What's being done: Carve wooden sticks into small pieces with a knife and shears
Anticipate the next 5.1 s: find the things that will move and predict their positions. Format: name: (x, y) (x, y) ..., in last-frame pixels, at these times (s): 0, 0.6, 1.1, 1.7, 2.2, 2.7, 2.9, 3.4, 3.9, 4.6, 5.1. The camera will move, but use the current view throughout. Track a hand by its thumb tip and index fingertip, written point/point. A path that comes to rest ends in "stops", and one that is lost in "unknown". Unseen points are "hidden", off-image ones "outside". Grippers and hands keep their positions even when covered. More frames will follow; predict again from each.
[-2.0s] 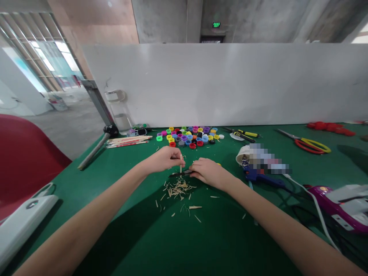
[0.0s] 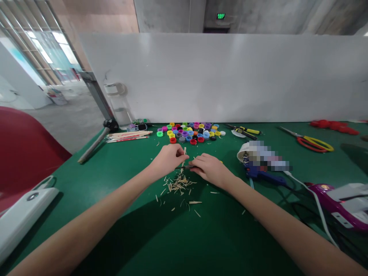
left hand: (188, 157)/(182, 159) (185, 157)/(185, 162) (185, 156)/(186, 163) (187, 155)/(180, 161) (185, 156)/(188, 163) (188, 153)/(183, 159) (187, 154)/(182, 160) (187, 155)/(189, 148) (186, 154)/(191, 156) (187, 159)/(178, 159) (187, 156)/(180, 159)

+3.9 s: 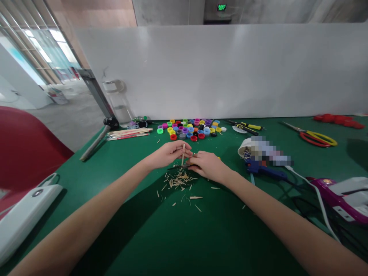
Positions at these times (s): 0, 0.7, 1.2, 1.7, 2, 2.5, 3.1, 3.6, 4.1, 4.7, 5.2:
left hand: (186, 150)/(191, 152) (187, 155)/(178, 155) (187, 152)/(181, 155) (186, 154)/(187, 158) (185, 154)/(189, 157) (188, 155)/(178, 156) (188, 150)/(180, 156) (190, 156)/(184, 162) (186, 156)/(189, 160) (187, 155)/(184, 157) (187, 153)/(185, 159)

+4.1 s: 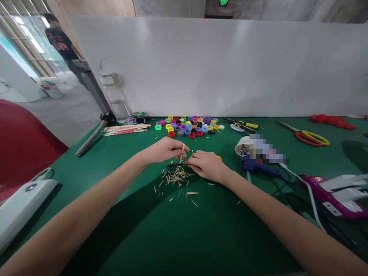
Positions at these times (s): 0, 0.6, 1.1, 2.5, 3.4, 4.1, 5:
left hand: (184, 152)/(187, 157) (185, 151)/(182, 153) (185, 149)/(183, 155) (185, 150)/(187, 154) (190, 154)/(184, 158) (185, 147)/(172, 151) (187, 147)/(174, 153)

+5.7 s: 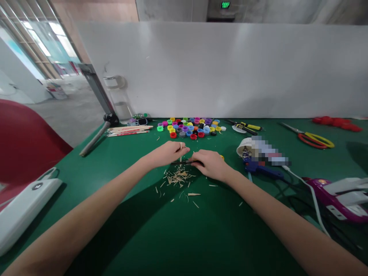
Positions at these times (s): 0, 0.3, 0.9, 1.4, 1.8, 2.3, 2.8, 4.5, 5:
thin wooden stick: (181, 153) (183, 152) (181, 152) (188, 154) (179, 151) (181, 153) (183, 156) (175, 144) (177, 149)
yellow and black shears: (246, 127) (246, 127) (246, 127) (246, 127) (246, 127) (246, 127) (246, 127) (246, 127) (241, 122)
left hand: (189, 149)/(177, 155) (191, 150)/(174, 157) (190, 148)/(175, 156) (192, 152)/(179, 161) (187, 147)/(173, 153) (188, 150)/(177, 157) (188, 153)/(175, 160) (170, 150)/(173, 152) (172, 154)/(174, 157)
right hand: (194, 164)/(191, 163) (193, 165)/(188, 162) (192, 164)/(188, 163) (192, 165)/(188, 166) (194, 165)/(190, 165) (192, 164)/(187, 164) (194, 164)/(190, 164) (239, 120)/(245, 119) (237, 129)/(239, 129)

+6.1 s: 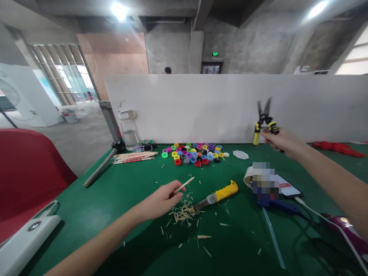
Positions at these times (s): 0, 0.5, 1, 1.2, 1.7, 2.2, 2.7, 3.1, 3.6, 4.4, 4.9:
thin wooden stick: (183, 186) (188, 194) (189, 192) (187, 188) (185, 171) (207, 196) (178, 174) (182, 171) (188, 177) stops
yellow and black shears: (265, 123) (256, 153) (252, 148) (251, 146) (244, 147) (220, 182) (226, 182) (207, 192) (207, 197) stops
flat white disc: (240, 155) (240, 155) (237, 148) (236, 145) stops
left hand: (183, 193)/(185, 195) (185, 198)/(184, 205) (187, 196)/(184, 203) (187, 193)/(184, 200) (186, 180)/(188, 191) (204, 204)/(209, 215) (179, 173)/(183, 186) (181, 176)/(184, 187) (181, 186)/(178, 193) (180, 182)/(181, 185) (179, 183)/(183, 178)
right hand: (259, 135)/(260, 135) (256, 150)/(265, 148) unknown

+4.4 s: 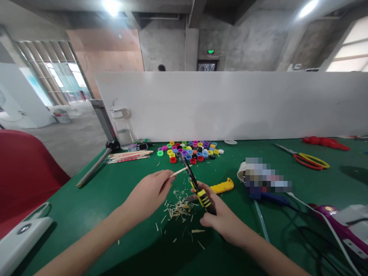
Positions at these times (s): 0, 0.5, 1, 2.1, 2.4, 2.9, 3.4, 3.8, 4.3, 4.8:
thin wooden stick: (178, 172) (179, 174) (181, 177) (181, 190) (182, 193) (180, 186) (172, 179) (181, 181) (187, 190) (188, 191)
yellow and black shears: (198, 189) (199, 191) (198, 192) (236, 144) (233, 145) (238, 148) stops
left hand: (173, 178)/(175, 182) (173, 180)/(177, 175) (173, 184)/(176, 182) (171, 187)/(176, 194) (174, 188)/(184, 193) (174, 189)/(178, 192) (169, 177)/(170, 178) (178, 178)/(180, 180) (191, 179)/(188, 183) (194, 174)/(199, 163)
right hand: (203, 220)/(195, 183) (199, 217)/(194, 184) (201, 213)/(195, 201) (235, 149)/(242, 143) (231, 150)/(238, 144) (221, 145)/(222, 141) (208, 195)/(199, 188) (200, 188)/(194, 186) (198, 194)/(194, 192) (197, 195)/(192, 192)

